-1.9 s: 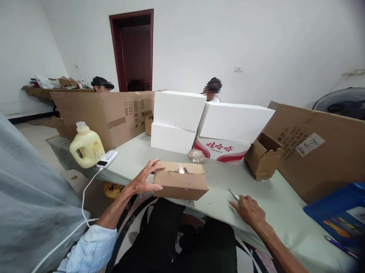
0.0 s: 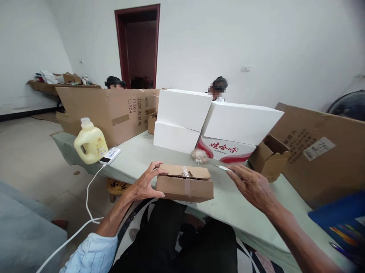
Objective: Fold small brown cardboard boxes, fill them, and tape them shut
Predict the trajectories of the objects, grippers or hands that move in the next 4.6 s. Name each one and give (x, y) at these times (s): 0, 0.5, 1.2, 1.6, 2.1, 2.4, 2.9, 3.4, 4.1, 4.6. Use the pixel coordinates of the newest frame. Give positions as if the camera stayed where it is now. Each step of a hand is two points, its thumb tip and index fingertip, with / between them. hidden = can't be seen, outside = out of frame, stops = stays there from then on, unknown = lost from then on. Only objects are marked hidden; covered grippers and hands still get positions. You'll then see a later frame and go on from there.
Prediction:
small brown cardboard box with torn flap: (185, 184) (185, 184) (185, 185) (186, 185) (187, 186) (188, 186) (186, 185) (183, 188) (177, 189) (175, 188)
white utility knife: (226, 170) (241, 204) stops
left hand: (163, 196)/(168, 174) (164, 195)/(169, 173) (182, 183)/(184, 178) (185, 176)/(186, 181) (185, 176)/(184, 181) (187, 178)/(186, 183) (189, 183)/(187, 189) (185, 194)/(184, 202) (177, 178)/(175, 183) (180, 169)/(178, 172)
right hand: (225, 174)/(222, 174) (223, 182)/(218, 178) (196, 178)/(195, 182) (196, 177)/(195, 182) (197, 178)/(196, 182) (197, 177)/(196, 181) (197, 177)/(195, 183) (193, 181)/(192, 185) (191, 182)/(190, 187) (191, 184)/(190, 188)

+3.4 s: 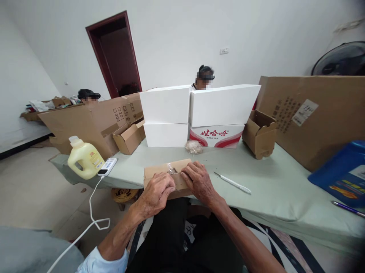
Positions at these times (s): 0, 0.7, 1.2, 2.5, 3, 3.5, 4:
small brown cardboard box with torn flap: (172, 180) (169, 183) (167, 182) (167, 186) (168, 185) (165, 186) (165, 185)
strip of clear tape: (171, 169) (164, 171) (167, 169) (168, 174) (172, 172) (167, 169) (160, 162)
left hand: (172, 185)/(172, 193) (161, 172)/(161, 177) (168, 163)/(166, 167) (167, 178)/(171, 175) (169, 175)/(171, 181) (168, 166)/(167, 170) (164, 155)/(161, 160)
right hand: (182, 171)/(182, 176) (181, 173)/(181, 178) (181, 174)/(182, 179) (181, 179)/(183, 185) (180, 180)/(184, 185) (178, 185)/(183, 188) (179, 185)/(182, 186)

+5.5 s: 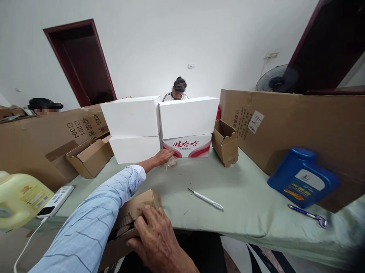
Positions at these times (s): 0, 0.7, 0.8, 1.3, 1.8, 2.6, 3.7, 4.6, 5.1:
small brown cardboard box with torn flap: (131, 224) (134, 222) (135, 220) (125, 212) (127, 217) stops
crumpled ball of clear tape: (171, 162) (169, 162) (168, 162) (168, 158) (167, 150) (174, 150) (172, 164) (166, 161) (179, 161)
left hand: (170, 156)/(173, 157) (167, 161)/(171, 157) (167, 162)/(171, 153) (170, 161)/(169, 152) (170, 147)/(161, 142) (176, 151)/(164, 146) (168, 143)/(169, 154) (165, 142)/(163, 152) (159, 152)/(157, 138)
right hand: (128, 243)/(135, 228) (122, 249)/(136, 231) (122, 248)/(138, 233) (134, 205)/(135, 197) (151, 182)/(155, 166) (183, 154)/(187, 146) (186, 153)/(180, 155) (181, 151)/(179, 160) (189, 158)/(186, 162)

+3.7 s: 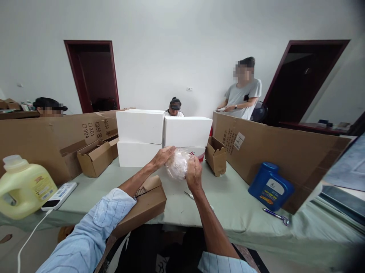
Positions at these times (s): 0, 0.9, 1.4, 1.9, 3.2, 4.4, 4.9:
small brown cardboard box with torn flap: (144, 205) (144, 205) (144, 205) (144, 205) (136, 204) (137, 207) (142, 204)
crumpled ball of clear tape: (179, 164) (174, 162) (180, 166) (171, 166) stops
left hand: (178, 148)/(176, 157) (174, 147)/(170, 155) (170, 155)/(166, 144) (164, 149)/(165, 147) (118, 207)/(126, 193) (125, 211)/(128, 200) (110, 231)/(115, 196)
right hand: (190, 157)/(184, 158) (186, 156)/(182, 163) (188, 164)/(185, 168) (174, 164)/(173, 164) (152, 204)/(151, 191) (158, 217)/(148, 200) (160, 205)/(164, 183)

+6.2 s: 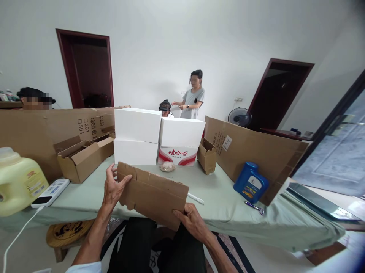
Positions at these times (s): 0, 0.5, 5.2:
small brown cardboard box with torn flap: (152, 196) (254, 155) hidden
small brown cardboard box: (79, 161) (79, 161) (114, 176)
left hand: (130, 173)/(115, 163) (127, 191)/(126, 189) (124, 198)/(112, 170)
right hand: (175, 210)/(183, 217) (242, 173)/(246, 185) (186, 194)/(189, 184)

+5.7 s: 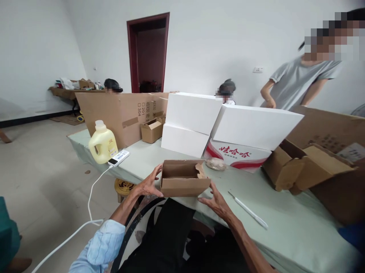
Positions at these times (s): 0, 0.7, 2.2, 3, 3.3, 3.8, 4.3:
white utility knife: (249, 211) (249, 211) (249, 211) (220, 186) (206, 183) (205, 185) (201, 184)
small brown cardboard box: (184, 179) (187, 186) (189, 178) (188, 179) stops
left hand: (164, 196)/(163, 163) (166, 198)/(165, 168) (174, 187)/(173, 162) (174, 187)/(167, 172) (174, 189)/(170, 173) (174, 195)/(176, 174) (174, 194)/(176, 174)
right hand: (198, 197)/(205, 176) (209, 191)/(204, 190) (224, 192)/(226, 195) (219, 187)/(215, 185) (210, 185)/(206, 184) (209, 186)/(207, 188) (206, 185)/(206, 187)

